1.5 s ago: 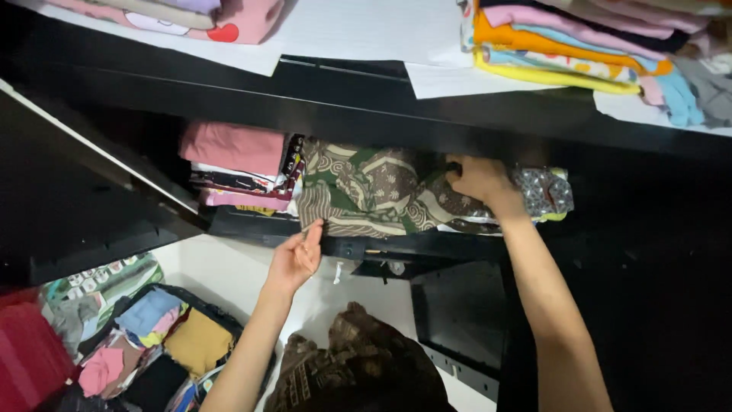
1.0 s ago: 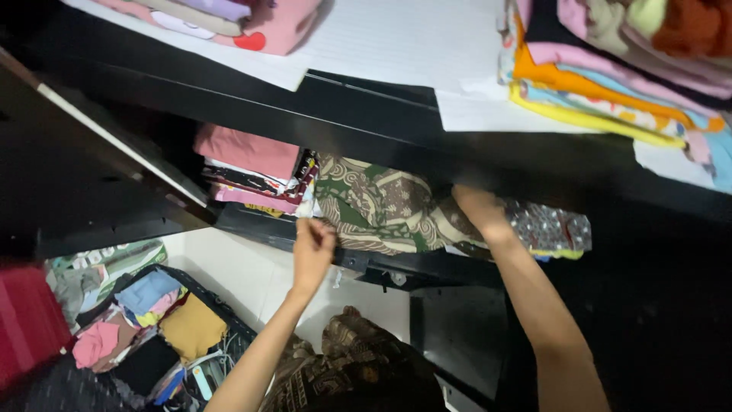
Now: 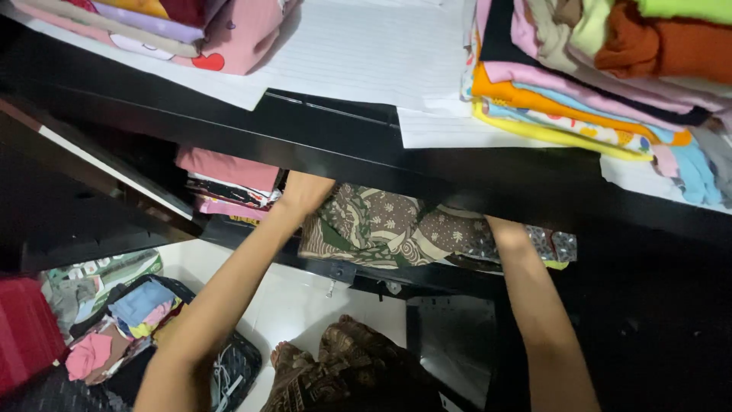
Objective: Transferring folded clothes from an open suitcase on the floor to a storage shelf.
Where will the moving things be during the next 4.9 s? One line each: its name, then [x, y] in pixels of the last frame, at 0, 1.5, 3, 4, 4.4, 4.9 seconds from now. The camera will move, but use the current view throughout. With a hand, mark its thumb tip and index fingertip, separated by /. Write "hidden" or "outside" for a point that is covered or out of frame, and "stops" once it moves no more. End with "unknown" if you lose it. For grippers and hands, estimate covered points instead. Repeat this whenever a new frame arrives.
green and brown batik garment: [383, 227] [383, 188] [375, 238] [368, 175] [373, 179] [376, 170]
left hand: [333, 174]/[332, 162] [331, 206]/[327, 214] [356, 199]/[379, 206] [320, 176]/[331, 150] [338, 150]/[318, 152] [341, 148]/[339, 155]
right hand: [458, 195]/[461, 183] [356, 205]/[366, 197] [359, 323]/[334, 291] [402, 134]/[405, 119] [416, 163]/[425, 175] [407, 178]/[413, 176]

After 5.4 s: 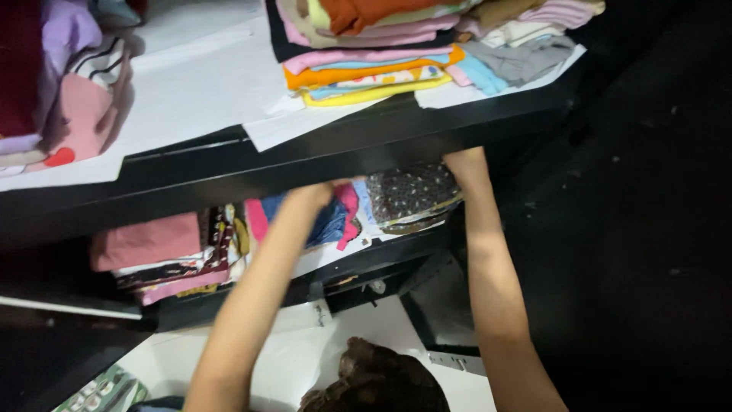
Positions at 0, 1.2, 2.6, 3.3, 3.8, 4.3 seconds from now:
mustard folded garment: outside outside outside [239, 384] [229, 407] outside
white folded garment: hidden hidden hidden hidden [274, 376] [270, 390]
left hand: [326, 149]/[333, 143] [407, 203]/[411, 187] outside [276, 390]/[271, 392] [275, 394]/[284, 384] outside/[281, 395]
right hand: [438, 139]/[446, 126] [437, 163]/[445, 157] [285, 371]/[286, 366] [270, 362]/[274, 354] [283, 386]/[274, 386] [274, 408]/[268, 408]

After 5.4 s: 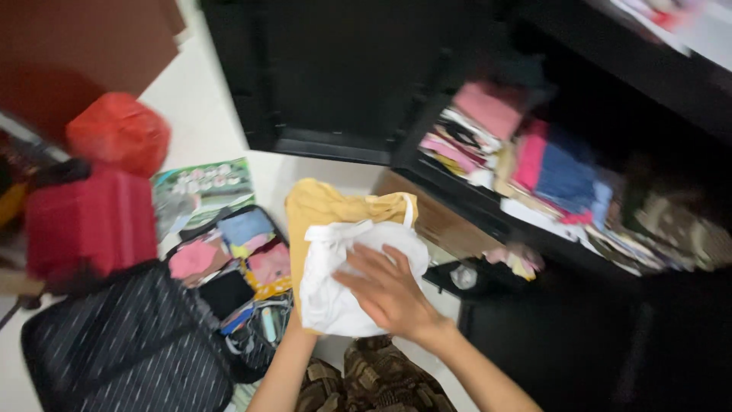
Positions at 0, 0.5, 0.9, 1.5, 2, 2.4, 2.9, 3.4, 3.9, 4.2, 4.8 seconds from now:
mustard folded garment: [332, 223] [437, 213] [468, 242] [453, 233] [720, 204] [694, 187] [688, 209] [714, 204] stops
white folded garment: [357, 275] [458, 260] [551, 212] [574, 147] [574, 147] [574, 147] [574, 147] [574, 147] [564, 134] [547, 135] [583, 141]
left hand: [328, 266]/[331, 239] [381, 229]/[422, 216] [423, 235]/[436, 226] [396, 226]/[408, 220] [635, 171]/[628, 177] [644, 172]/[612, 168] [630, 194]/[619, 199] [616, 205]/[608, 210] [498, 143]/[489, 155] [491, 137]/[483, 147] [505, 157]/[495, 161]
right hand: [360, 293]/[341, 276] [428, 309]/[437, 259] [610, 196]/[573, 183] [555, 201]/[528, 192] [655, 249]/[711, 202] [729, 181]/[711, 164] [673, 211]/[666, 201] [701, 246]/[682, 237] [556, 145]/[571, 158] [555, 140]/[549, 147] [570, 168]/[590, 162]

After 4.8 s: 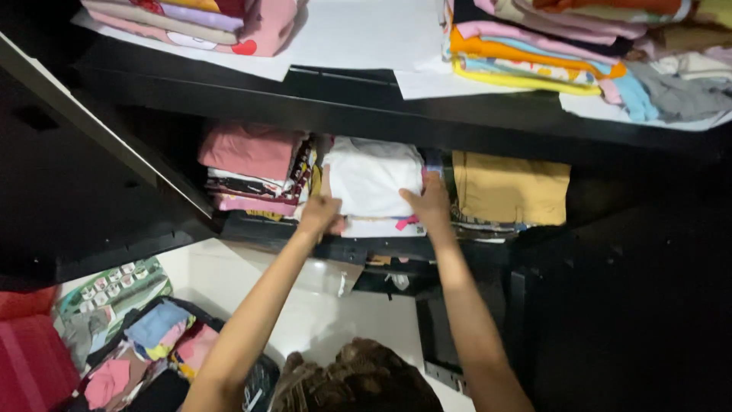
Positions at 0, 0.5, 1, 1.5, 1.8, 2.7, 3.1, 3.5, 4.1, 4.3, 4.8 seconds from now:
white folded garment: [373, 177] [378, 178] [397, 162] stops
pink bear-face shirt: [198, 344] [198, 344] [198, 344] [198, 344] [198, 344] [237, 331] [230, 341] [227, 338] [113, 374] [80, 374] [188, 302]
navy and white patterned garment: hidden hidden hidden hidden hidden [238, 327] [245, 334] [249, 324] [194, 322] [180, 322] [268, 284]
left hand: [339, 200]/[336, 204] [362, 189]/[358, 201] [346, 228]/[355, 236] [247, 336]/[255, 329] [223, 380]/[231, 374] [254, 352]/[256, 349] [265, 358]/[269, 355] [261, 357]/[270, 355] [157, 380]/[166, 366] [128, 374]/[142, 356] [178, 294]/[201, 283]
right hand: [402, 193]/[423, 180] [387, 203]/[383, 179] [353, 236]/[362, 198] [254, 338]/[246, 329] [249, 346]/[251, 345] [251, 325]/[247, 317] [258, 331]/[251, 325] [260, 330]/[254, 325] [189, 348]/[191, 329] [168, 320]/[175, 309] [249, 286]/[239, 279]

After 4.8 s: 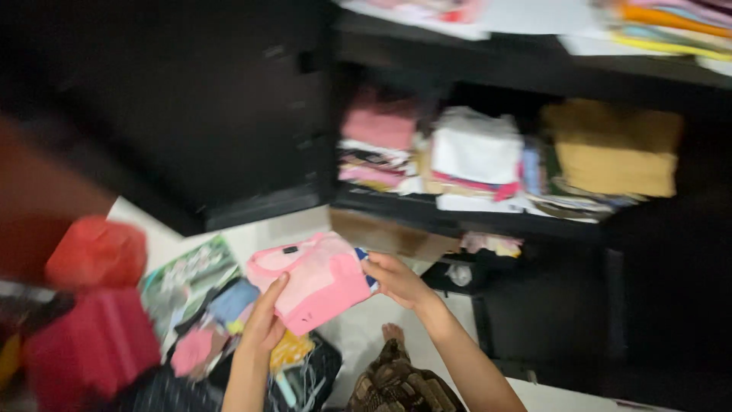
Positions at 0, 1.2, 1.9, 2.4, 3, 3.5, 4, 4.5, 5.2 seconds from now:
pink bear-face shirt: [312, 282] [485, 120] [471, 120] [535, 117] [667, 102] [648, 127] [645, 110] [563, 151] hidden
navy and white patterned garment: [367, 269] [502, 140] [509, 156] [615, 153] outside outside outside outside hidden
left hand: [281, 278]/[296, 269] [491, 134]/[493, 104] [467, 94]/[466, 93] [531, 110]/[526, 130] [689, 28]/[692, 42] [660, 64]/[660, 76] [654, 52]/[655, 63] [561, 184]/[581, 151] [483, 187]/[472, 162]
right hand: [361, 268]/[344, 262] [508, 122]/[512, 114] [546, 135]/[538, 131] [636, 103]/[614, 98] outside unknown

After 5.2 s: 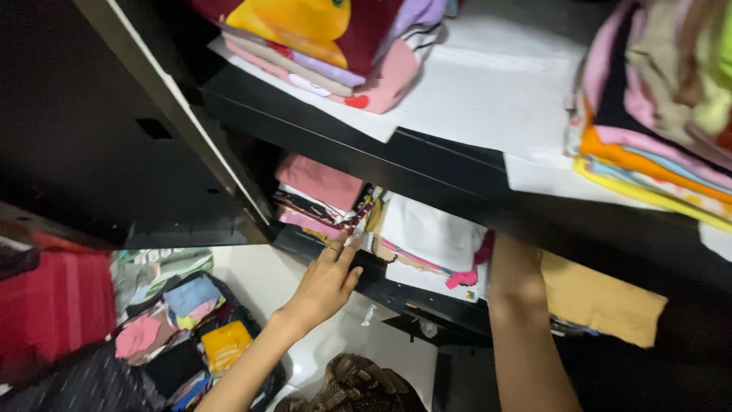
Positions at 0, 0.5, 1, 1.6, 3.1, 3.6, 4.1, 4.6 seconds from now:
bundle of yellow and black-white clothes: [226, 346] [226, 346] [226, 346] [226, 346] [228, 357] [165, 369] [226, 329] [375, 274]
left hand: [358, 270]/[354, 239] [356, 268]/[352, 243] [313, 304]/[308, 274] outside [255, 378]/[269, 371] [188, 354]/[197, 340] [238, 331]/[241, 306] [361, 266]/[367, 242]
right hand: [448, 194]/[439, 191] [478, 202]/[471, 198] [325, 260]/[321, 257] [248, 369]/[251, 370] [239, 364]/[234, 349] outside/[160, 401] [206, 409]/[206, 357] [363, 353]/[350, 311]

